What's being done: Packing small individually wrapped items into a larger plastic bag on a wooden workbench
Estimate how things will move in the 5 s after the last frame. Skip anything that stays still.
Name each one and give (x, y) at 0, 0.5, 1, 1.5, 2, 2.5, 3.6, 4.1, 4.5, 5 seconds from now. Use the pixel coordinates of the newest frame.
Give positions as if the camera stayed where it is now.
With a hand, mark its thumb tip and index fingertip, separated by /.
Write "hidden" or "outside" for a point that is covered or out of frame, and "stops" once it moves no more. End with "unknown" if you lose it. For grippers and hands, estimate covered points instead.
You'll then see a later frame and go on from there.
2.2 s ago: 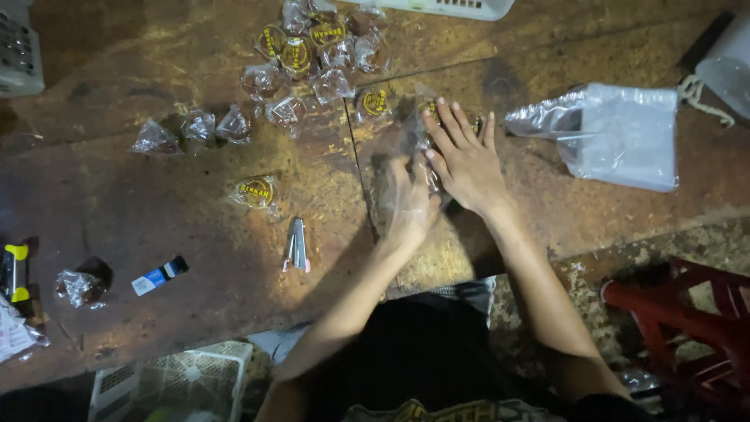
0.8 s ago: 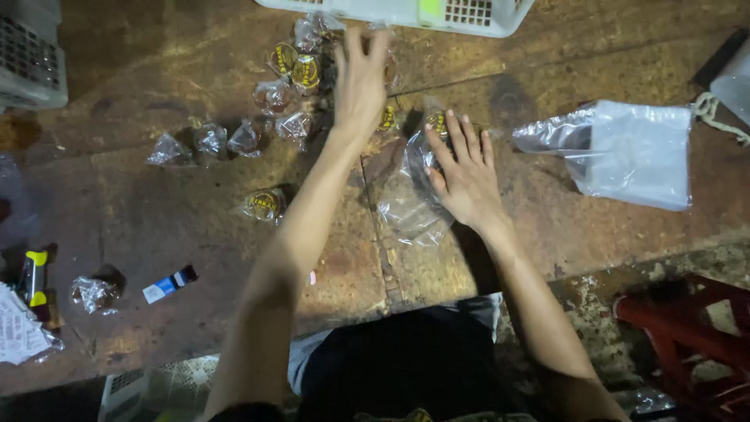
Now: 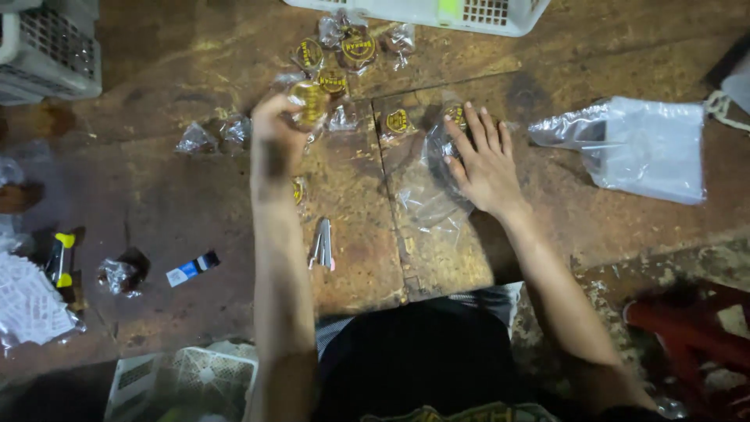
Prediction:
clear plastic bag of wrapped items: (445, 170) (439, 172) (456, 154) (461, 150) (465, 146) (464, 142) (456, 143) (452, 141) (457, 144) (451, 151)
wrapped brown item with yellow label: (305, 103) (255, 135) (361, 228) (427, 210) (434, 191) hidden (427, 165) (432, 152) (438, 152) (432, 156)
left hand: (301, 98)/(314, 81) (264, 134)/(245, 130) (378, 230)/(360, 210) (430, 229)/(428, 202) (428, 175)/(413, 175) (412, 183)/(407, 189) (415, 190)/(406, 196) (415, 217)/(412, 224) (415, 219)/(413, 229) (411, 216)/(402, 224)
right hand: (447, 157)/(448, 120) (444, 159)/(441, 121) (429, 224)/(449, 202) (446, 214)/(453, 196) (442, 226)/(438, 205) (432, 211)/(417, 155) (437, 210)/(431, 154) (425, 176)/(417, 158) (432, 173)/(424, 152) (460, 203)/(453, 144)

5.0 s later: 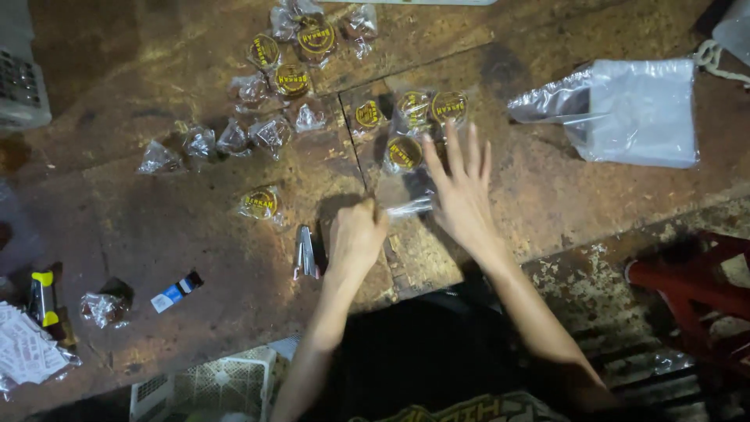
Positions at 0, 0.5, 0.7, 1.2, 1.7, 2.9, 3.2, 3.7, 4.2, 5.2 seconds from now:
clear plastic bag of wrapped items: (422, 147) (415, 165) (405, 176) (398, 191) (394, 216) (406, 180) (400, 196) (405, 191) (398, 212) (381, 204)
wrapped brown item with yellow label: (403, 154) (396, 157) (390, 191) hidden hidden hidden hidden hidden hidden hidden
left hand: (389, 220)/(381, 228) (387, 218)/(377, 212) (379, 213)/(339, 151) (370, 170)/(377, 171) (387, 208)/(384, 210) (397, 179)/(392, 168) (407, 195)/(399, 184) (399, 182)/(394, 173) (386, 198)/(386, 202) (328, 208)/(273, 204)
right hand: (439, 198)/(422, 140) (429, 185)/(419, 162) (428, 161)/(416, 167) (415, 194)/(416, 172) (387, 201)/(390, 200) (416, 180)/(419, 200) (415, 191)/(421, 197) (416, 176)/(420, 193) (389, 214)/(410, 190) (402, 197)/(410, 196)

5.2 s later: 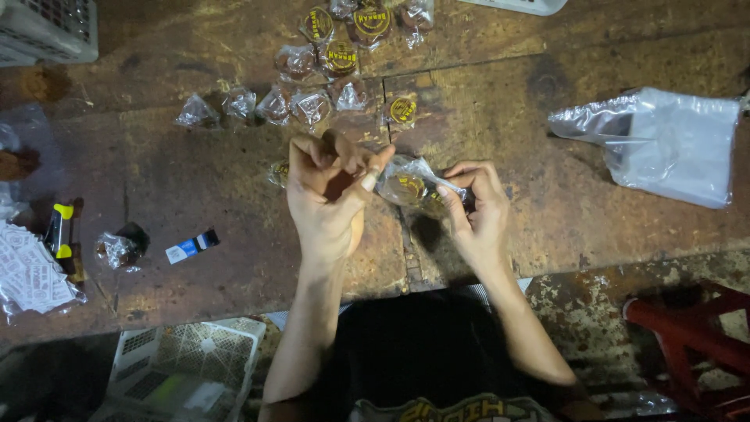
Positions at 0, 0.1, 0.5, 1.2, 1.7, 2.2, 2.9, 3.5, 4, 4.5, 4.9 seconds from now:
clear plastic bag of wrapped items: (420, 188) (418, 185) (417, 184) (418, 185) (416, 187) (414, 187) (423, 202) (422, 204) (434, 235) hidden hidden
small metal stapler: hidden hidden hidden hidden hidden (326, 219) (379, 189) (395, 194) (330, 194) (317, 194) (323, 210)
left hand: (378, 178)/(326, 164) (375, 173)/(322, 163) (366, 170)/(330, 162) (382, 181)/(329, 173) (351, 189)/(347, 206) (352, 229)/(307, 221) (391, 154)/(391, 183) (411, 161)/(400, 182) (321, 155)/(337, 180) (322, 172)/(330, 204) (326, 191)/(311, 197)
right hand: (441, 184)/(449, 185) (441, 183)/(449, 185) (440, 182)/(449, 183) (439, 183)/(449, 185) (438, 184)/(447, 185) (443, 183)/(445, 186) (410, 195)/(418, 193) (419, 227)/(430, 199) (436, 233)/(456, 203) (668, 110)/(723, 91) (625, 146)/(618, 141)

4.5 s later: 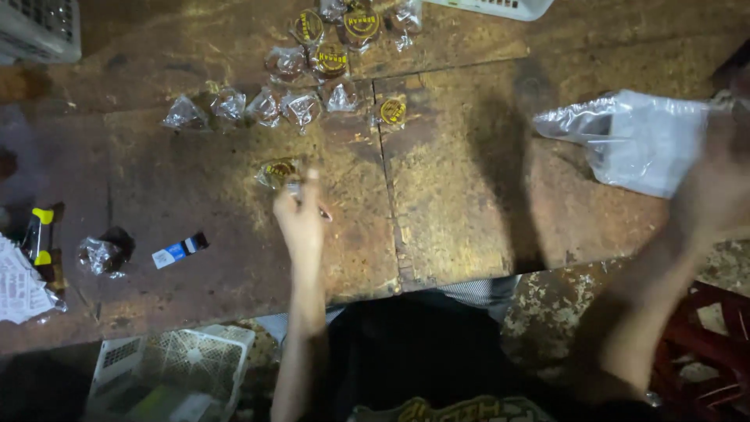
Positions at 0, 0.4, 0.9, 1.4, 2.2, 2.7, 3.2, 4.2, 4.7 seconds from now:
small metal stapler: (307, 197) (314, 213) (317, 199) (325, 199) (310, 214) stops
clear plastic bag: (577, 122) (577, 121) (583, 121) (563, 137) (417, 176) (440, 184) (396, 227) (507, 126) (518, 124)
clear plastic bag: hidden hidden hidden (570, 135) (407, 144) (412, 161) stops
left hand: (312, 175)/(320, 207) (316, 195)/(302, 200) (330, 179)/(320, 188) (337, 181)/(331, 193) (395, 193)/(404, 180) (350, 175)/(324, 165) (409, 218)/(397, 217) (312, 118)/(325, 102) (346, 69)/(346, 50)
right hand: (641, 110)/(690, 91) (603, 146)/(596, 142) (558, 150)/(614, 133) (601, 158)/(604, 160) (426, 198)/(433, 176) (468, 178)/(471, 192) (432, 211)/(457, 224) (449, 187)/(450, 189) (447, 178)/(446, 178)

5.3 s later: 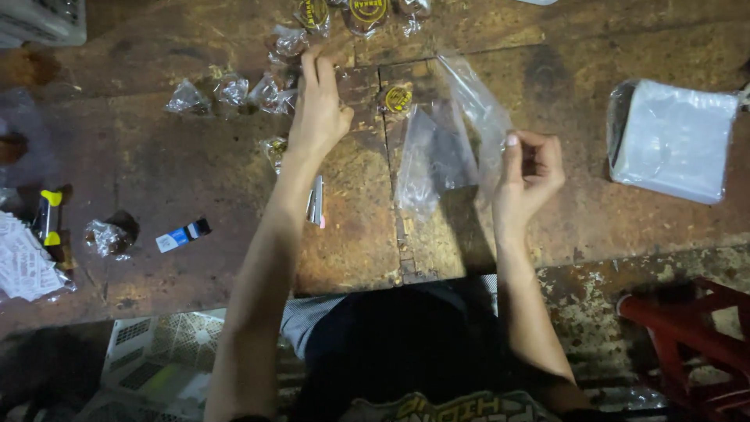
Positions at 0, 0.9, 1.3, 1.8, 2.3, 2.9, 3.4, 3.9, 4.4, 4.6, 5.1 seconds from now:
clear plastic bag: (480, 117) (367, 128) (373, 131) (415, 127) (404, 126) (410, 138) (424, 154) (429, 160) (434, 162) (446, 128) (447, 136)
wrapped brown item with yellow label: (340, 100) (351, 206) (394, 164) (350, 190) (364, 199) (432, 171) (421, 157) (421, 164) (421, 158) (421, 155) (420, 149)
left hand: (345, 106)/(333, 64) (359, 219)/(345, 168) (395, 185)/(375, 164) (372, 186)/(357, 173) (378, 212)/(364, 179) (427, 154)/(402, 126) (422, 166)/(404, 146) (419, 198)/(436, 171) (418, 210)/(426, 185) (415, 196)/(431, 162) (422, 168)/(435, 150)
right hand: (516, 137)/(511, 141) (385, 159)/(385, 154) (391, 161)/(391, 155) (448, 144)/(445, 144) (404, 161)/(400, 154) (426, 170)/(415, 180) (429, 209)/(447, 193) (412, 225)/(421, 234) (470, 143)/(470, 135) (503, 144)/(534, 126) (431, 210)/(436, 212)

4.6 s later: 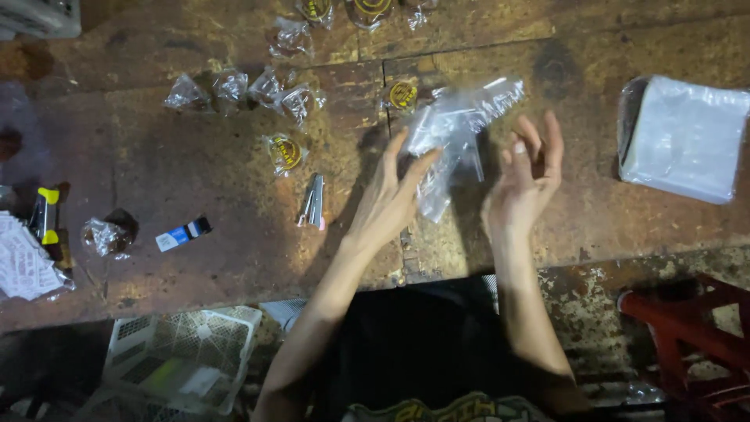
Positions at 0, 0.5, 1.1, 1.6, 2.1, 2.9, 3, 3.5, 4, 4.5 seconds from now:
clear plastic bag: (451, 127) (452, 135) (462, 134) (457, 147) (452, 143) (453, 148) (454, 144) (455, 136) (451, 135) (448, 151)
wrapped brown item with yellow label: (425, 155) (425, 149) (444, 142) (459, 128) (459, 128) (459, 128) (459, 128) (459, 128) (461, 121) (459, 179)
wrapped brown item with yellow label: (369, 8) (369, 8) (369, 8) (369, 8) (360, 50) (347, 113) (365, 156) (396, 198) (436, 150) (442, 139)
left hand: (420, 196)/(436, 162) (426, 167)/(440, 148) (453, 167)/(456, 135) (415, 161)/(438, 94) (344, 14)/outside (369, 124)/(356, 88) (382, 166)/(359, 136) (406, 216)/(388, 179) (424, 181)/(390, 141) (456, 174)/(426, 117)
right hand: (511, 143)/(543, 125) (435, 210)/(441, 211) (446, 216)/(452, 229) (450, 217)/(457, 237) (445, 217)/(456, 234) (438, 213)/(454, 198) (442, 202)/(448, 197) (448, 186)/(452, 188) (467, 180)/(459, 183) (453, 146)/(456, 126)

